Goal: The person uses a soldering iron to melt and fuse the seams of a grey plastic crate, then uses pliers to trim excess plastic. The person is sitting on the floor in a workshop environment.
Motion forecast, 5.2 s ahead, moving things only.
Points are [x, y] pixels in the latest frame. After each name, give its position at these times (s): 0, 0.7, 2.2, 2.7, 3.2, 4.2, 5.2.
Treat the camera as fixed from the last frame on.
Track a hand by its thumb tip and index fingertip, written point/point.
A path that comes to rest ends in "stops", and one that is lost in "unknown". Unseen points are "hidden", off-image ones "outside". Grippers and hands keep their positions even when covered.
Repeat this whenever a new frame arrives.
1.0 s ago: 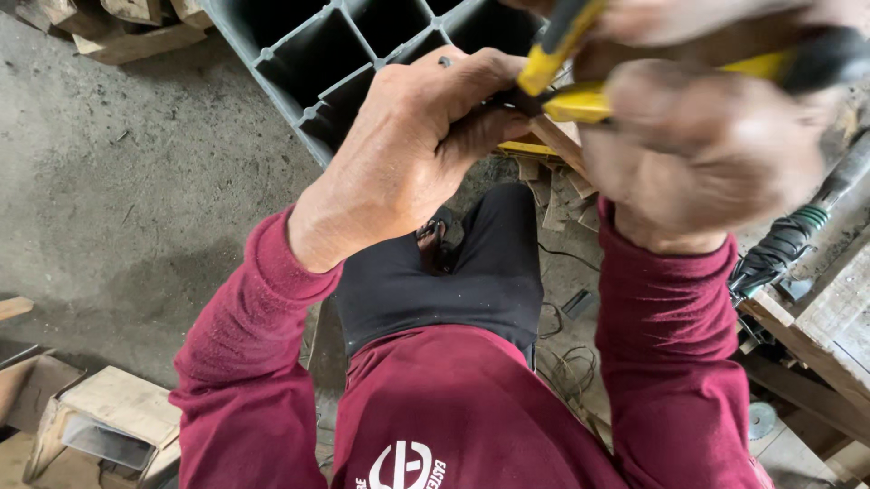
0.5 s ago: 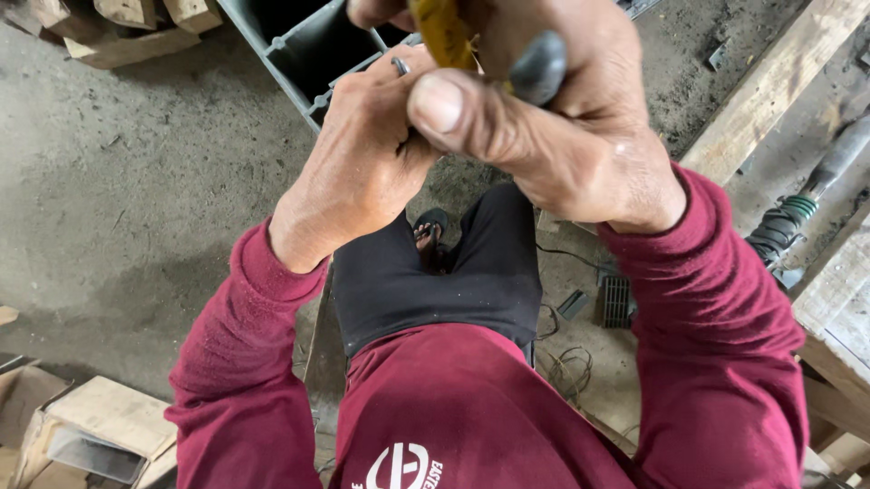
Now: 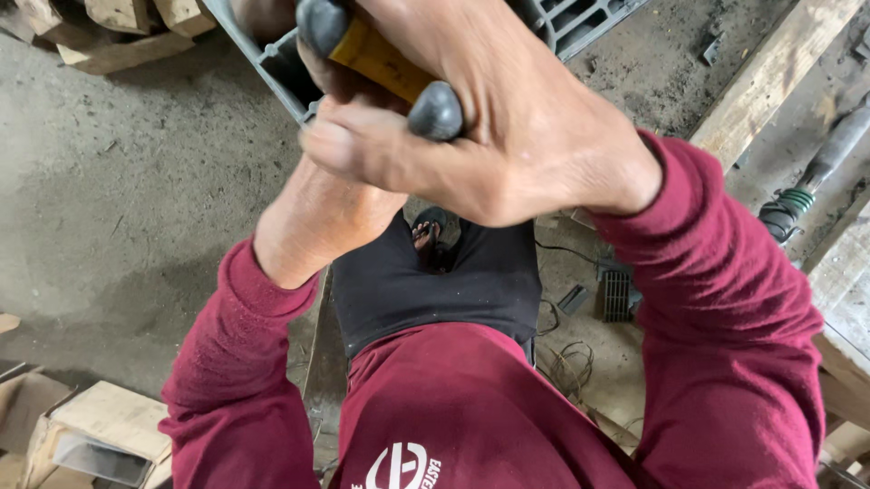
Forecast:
yellow and black handled pliers: [378, 65] [388, 166] [307, 141] [346, 197] [578, 233] [835, 273] outside
soldering iron with green collar: [805, 190] [805, 190] [805, 190] [805, 190] outside outside [723, 267]
grey plastic crate: [285, 48] [441, 23] [474, 9] [428, 33] [432, 27] stops
left hand: [422, 160]/[425, 138] [449, 135]/[450, 23] [430, 142]/[414, 92] [441, 113]/[420, 43] [408, 139]/[401, 78] [828, 310]/[862, 247] [643, 343]/[663, 339]
right hand: [375, 143]/[356, 81] [402, 161]/[350, 127] [338, 167]/[283, 116] [373, 176]/[291, 158] unknown

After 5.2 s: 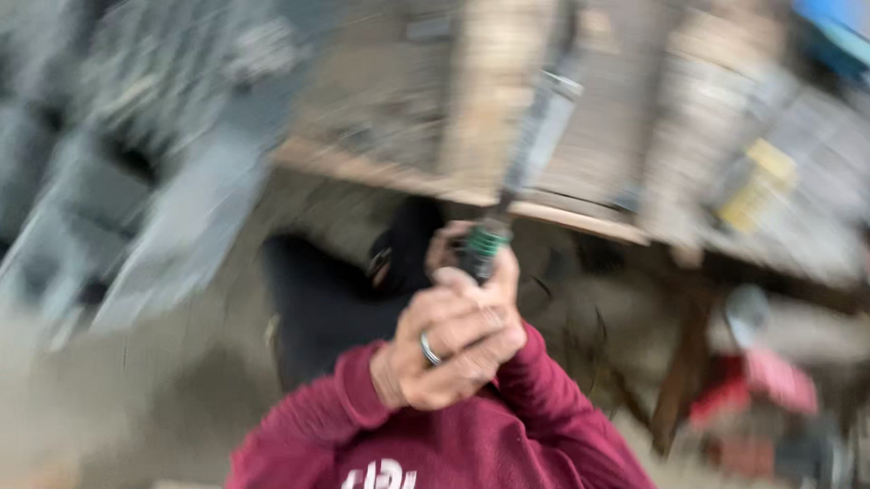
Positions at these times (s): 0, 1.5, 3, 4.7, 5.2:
soldering iron with green collar: [506, 204] [334, 309] [343, 301] [309, 290] [330, 305]
grey plastic crate: [136, 149] [94, 166] [150, 179] hidden hidden
left hand: [486, 300]/[489, 291] [165, 248]/[168, 224] [189, 185]/[182, 137] unknown
right hand: [445, 269]/[457, 229] [387, 347]/[389, 313] [393, 327]/[391, 293] [351, 312]/[338, 280] [368, 327]/[360, 294]

